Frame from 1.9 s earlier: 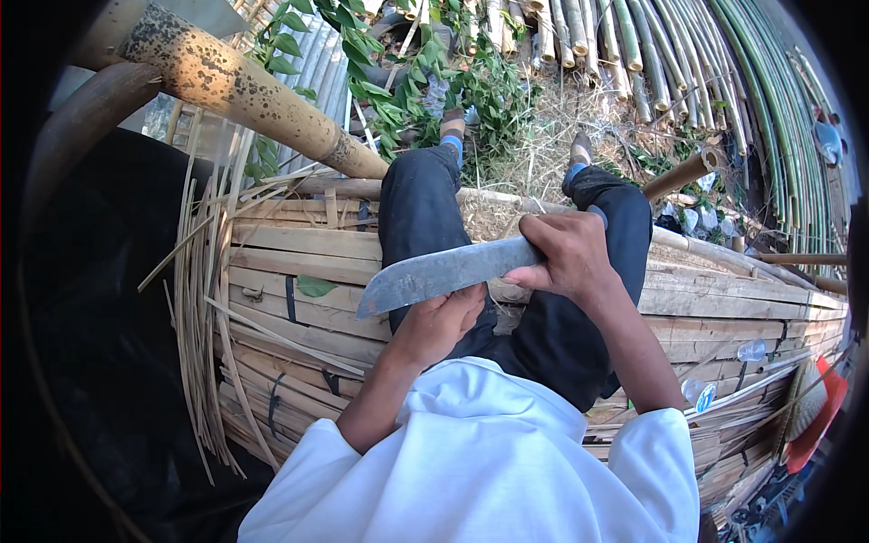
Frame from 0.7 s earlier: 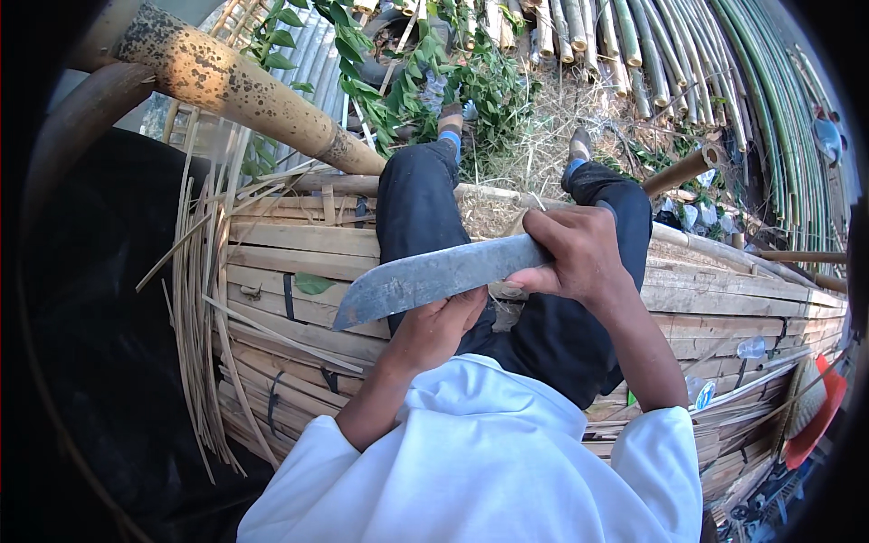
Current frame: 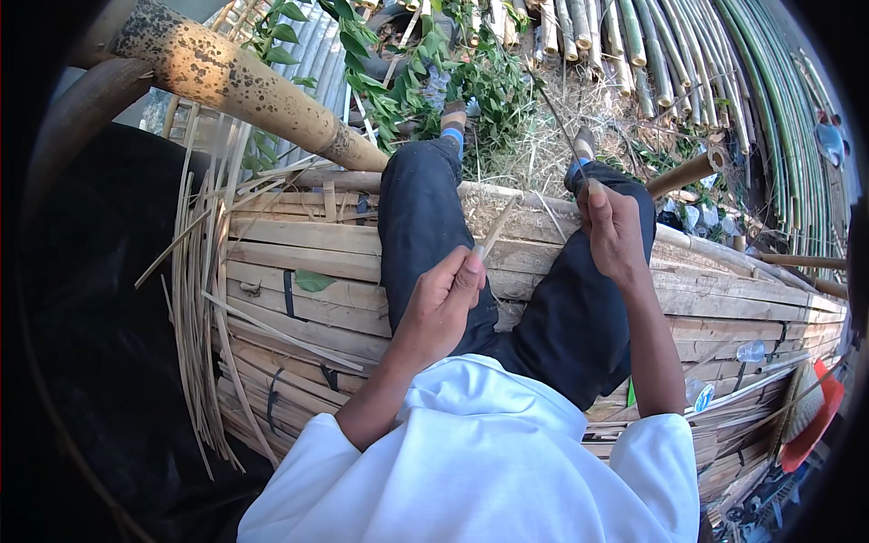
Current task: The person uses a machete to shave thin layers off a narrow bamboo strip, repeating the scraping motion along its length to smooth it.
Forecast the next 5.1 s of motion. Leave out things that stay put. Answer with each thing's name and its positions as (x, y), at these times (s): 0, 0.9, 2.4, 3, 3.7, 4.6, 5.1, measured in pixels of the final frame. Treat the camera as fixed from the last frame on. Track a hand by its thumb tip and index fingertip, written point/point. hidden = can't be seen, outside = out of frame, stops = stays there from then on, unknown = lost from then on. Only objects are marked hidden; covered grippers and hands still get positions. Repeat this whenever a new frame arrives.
steel machete: (563, 132) (464, 235) (565, 132) (450, 234) (566, 132) (476, 208) (468, 243)
narrow bamboo strip: (486, 246) (461, 257) (467, 237) (462, 256) (468, 242) (464, 244) (462, 267)
left hand: (475, 253)/(477, 282) (469, 256)/(477, 253) (462, 250)/(466, 260) (470, 257)/(477, 265) (463, 256)/(460, 262) (461, 263)/(463, 245) (471, 264)/(472, 250)
right hand: (588, 181)/(590, 212) (496, 256)/(541, 234) (591, 169)/(605, 200) (474, 259)/(526, 244) (596, 168)/(607, 199) (512, 221)/(554, 221) (511, 252)/(547, 241)

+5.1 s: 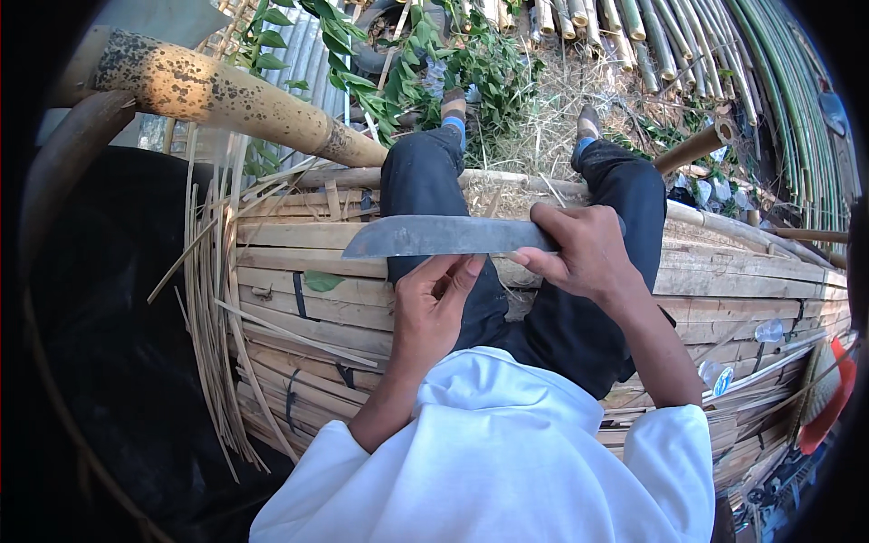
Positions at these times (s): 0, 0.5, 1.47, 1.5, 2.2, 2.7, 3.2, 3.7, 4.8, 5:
steel machete: (468, 235) (454, 253) (503, 162) (485, 179) (500, 156) (520, 142) (448, 258) (561, 105) (559, 100) (476, 193)
narrow bamboo strip: (464, 259) (469, 274) (472, 238) (471, 238) (508, 298) (470, 229) (469, 279) (465, 261) (461, 243) (469, 237)
left hand: (472, 256)/(474, 241) (482, 266)/(488, 254) (460, 250)/(481, 265) (460, 251)/(479, 267) (478, 285)/(478, 319) (459, 242)/(469, 269) (467, 269)/(475, 266) (455, 271)/(455, 299) (455, 254)/(461, 287) (461, 246)/(469, 277)
right hand: (513, 242)/(552, 227) (489, 267)/(535, 235) (538, 197)/(563, 207) (529, 210)/(557, 212) (531, 184)/(566, 184) (547, 190)/(562, 210) (479, 274)/(526, 239) (579, 138)/(606, 164) (562, 150)/(592, 169) (518, 218)/(553, 214)

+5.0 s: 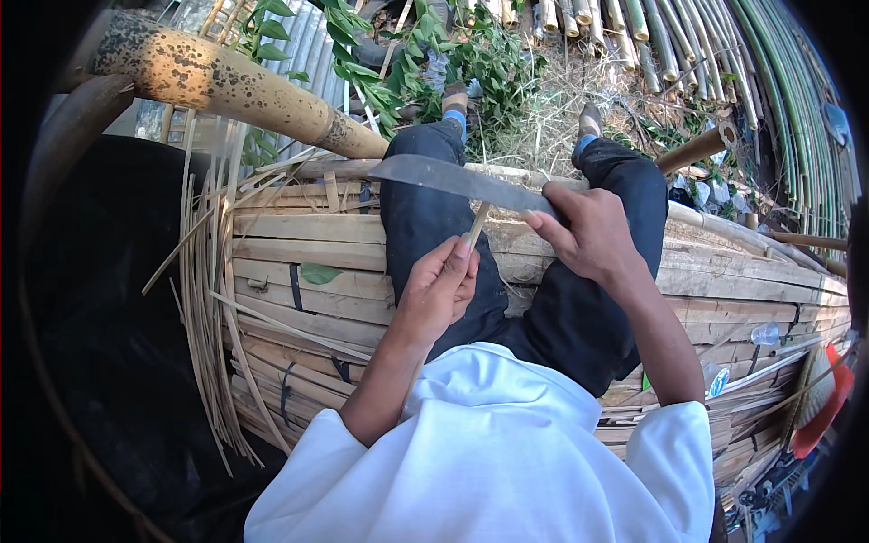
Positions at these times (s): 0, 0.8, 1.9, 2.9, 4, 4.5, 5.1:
steel machete: (482, 187) (481, 185) (463, 212) (527, 131) (578, 106) (484, 234) (630, 96)
narrow bamboo strip: (474, 231) (473, 236) (480, 239) (457, 226) (484, 241) (471, 262) (467, 243)
left hand: (466, 239)/(472, 272) (466, 244)/(464, 285) (476, 249)/(478, 253) (452, 250)/(448, 258) (470, 263)/(473, 287) (473, 260)/(478, 284) (451, 262)/(456, 292)
right hand: (524, 214)/(558, 211) (520, 213)/(558, 200) (492, 234)/(530, 214) (553, 164)/(590, 176) (598, 144)/(607, 176) (514, 247)/(560, 222) (637, 122)/(657, 150)

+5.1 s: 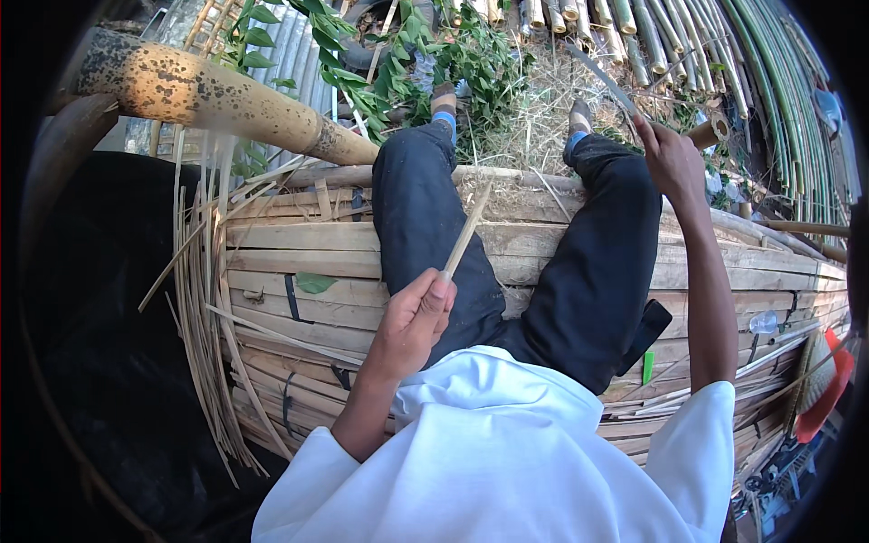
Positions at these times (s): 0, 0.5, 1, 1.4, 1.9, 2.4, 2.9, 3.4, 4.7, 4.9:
steel machete: (615, 91) (471, 215) (476, 222) (555, 119) (531, 150) (547, 116) (539, 105) (553, 109) (496, 206) (566, 127)
narrow bamboo strip: (458, 251) (459, 243) (464, 251) (453, 241) (487, 223) (501, 231) (483, 247) (489, 237) (464, 233) (484, 232)
left hand: (442, 271)/(450, 300) (457, 252)/(466, 274) (463, 261)/(460, 268) (451, 266)/(446, 278) (479, 240)/(479, 258) (491, 253)/(492, 267) (473, 267)/(474, 284) (476, 259)/(478, 276) (461, 243)/(457, 257) (462, 262)/(460, 277)
right hand: (624, 118)/(644, 144) (498, 236)/(548, 217) (506, 239)/(550, 219) (577, 155)/(604, 172) (555, 181)/(576, 194) (523, 184)/(532, 199) (515, 180)/(528, 199) (512, 181)/(530, 198) (525, 217)/(570, 205) (585, 155)/(622, 171)

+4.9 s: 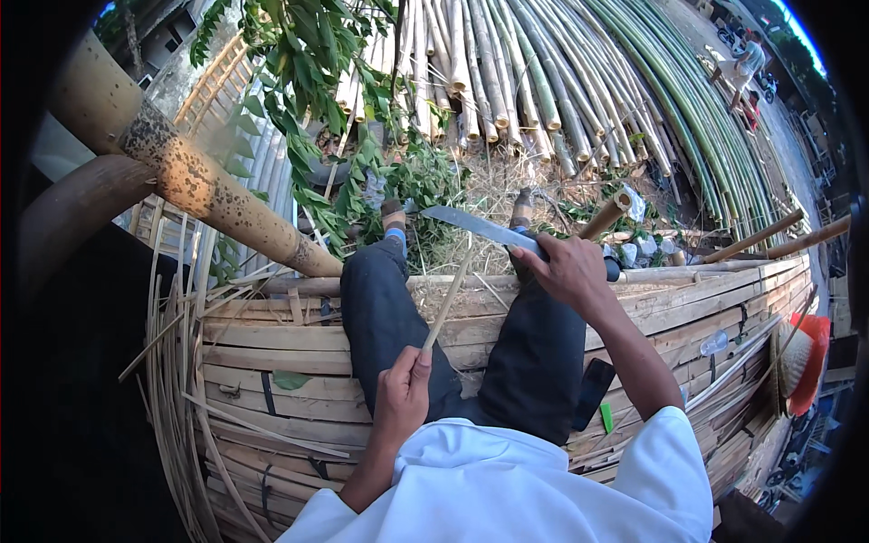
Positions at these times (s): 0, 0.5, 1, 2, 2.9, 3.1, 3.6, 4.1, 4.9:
steel machete: (496, 232) (442, 318) (505, 232) (461, 300) (450, 320) (455, 313) (526, 209) (445, 322) (520, 210)
narrow bamboo strip: (439, 322) (442, 298) (445, 327) (432, 322) (451, 301) (435, 332) (438, 329) (448, 301) (431, 324)
left hand: (424, 345)/(423, 359) (429, 334)/(438, 337) (427, 344)/(429, 367) (426, 325)/(433, 350) (430, 335)/(435, 367) (429, 333)/(433, 364) (417, 343)/(416, 377) (431, 329)/(434, 354) (416, 345)/(414, 370)
right hand: (511, 252)/(544, 259) (460, 330)/(494, 311) (517, 247)/(543, 261) (474, 307)/(506, 290) (470, 328)/(501, 307) (470, 321)/(503, 298) (533, 230)/(553, 243) (465, 327)/(494, 312) (536, 228)/(555, 247)

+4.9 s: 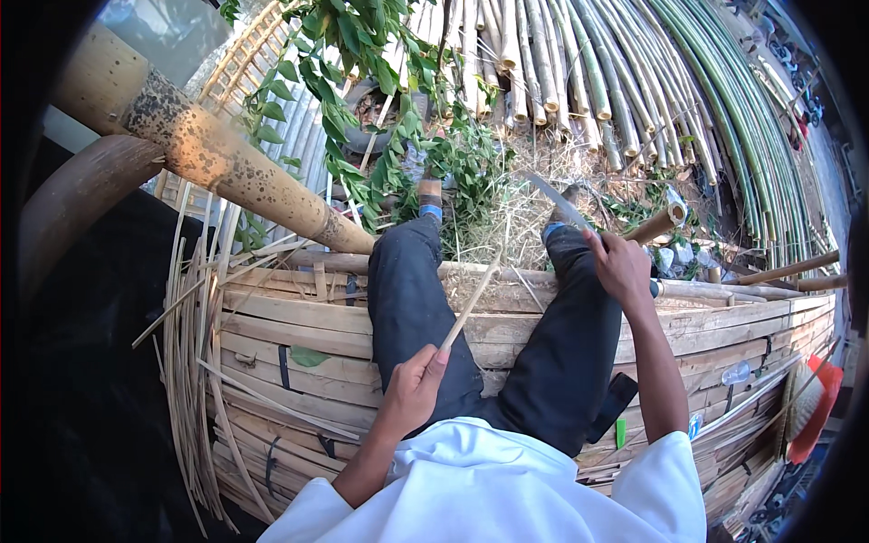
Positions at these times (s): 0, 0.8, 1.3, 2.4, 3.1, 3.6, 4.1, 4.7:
steel machete: (568, 208) (477, 314) (555, 224) (480, 307) (493, 294) (500, 281) (584, 200) (454, 323)
narrow bamboo strip: (460, 322) (469, 296) (451, 319) (458, 327) (461, 314) (455, 310) (441, 308) (456, 300)
left hand: (442, 344)/(436, 368) (450, 330)/(451, 323) (438, 338)/(433, 347) (462, 331)/(463, 335) (462, 323)/(464, 327) (451, 326)/(454, 330) (430, 333)/(445, 343) (440, 338)/(449, 347)
right hand: (583, 231)/(598, 252) (490, 328)/(529, 312) (570, 245)/(594, 266) (494, 319)/(531, 302) (512, 302)/(546, 286) (528, 274)/(562, 266) (602, 226)/(607, 245) (474, 335)/(511, 320)

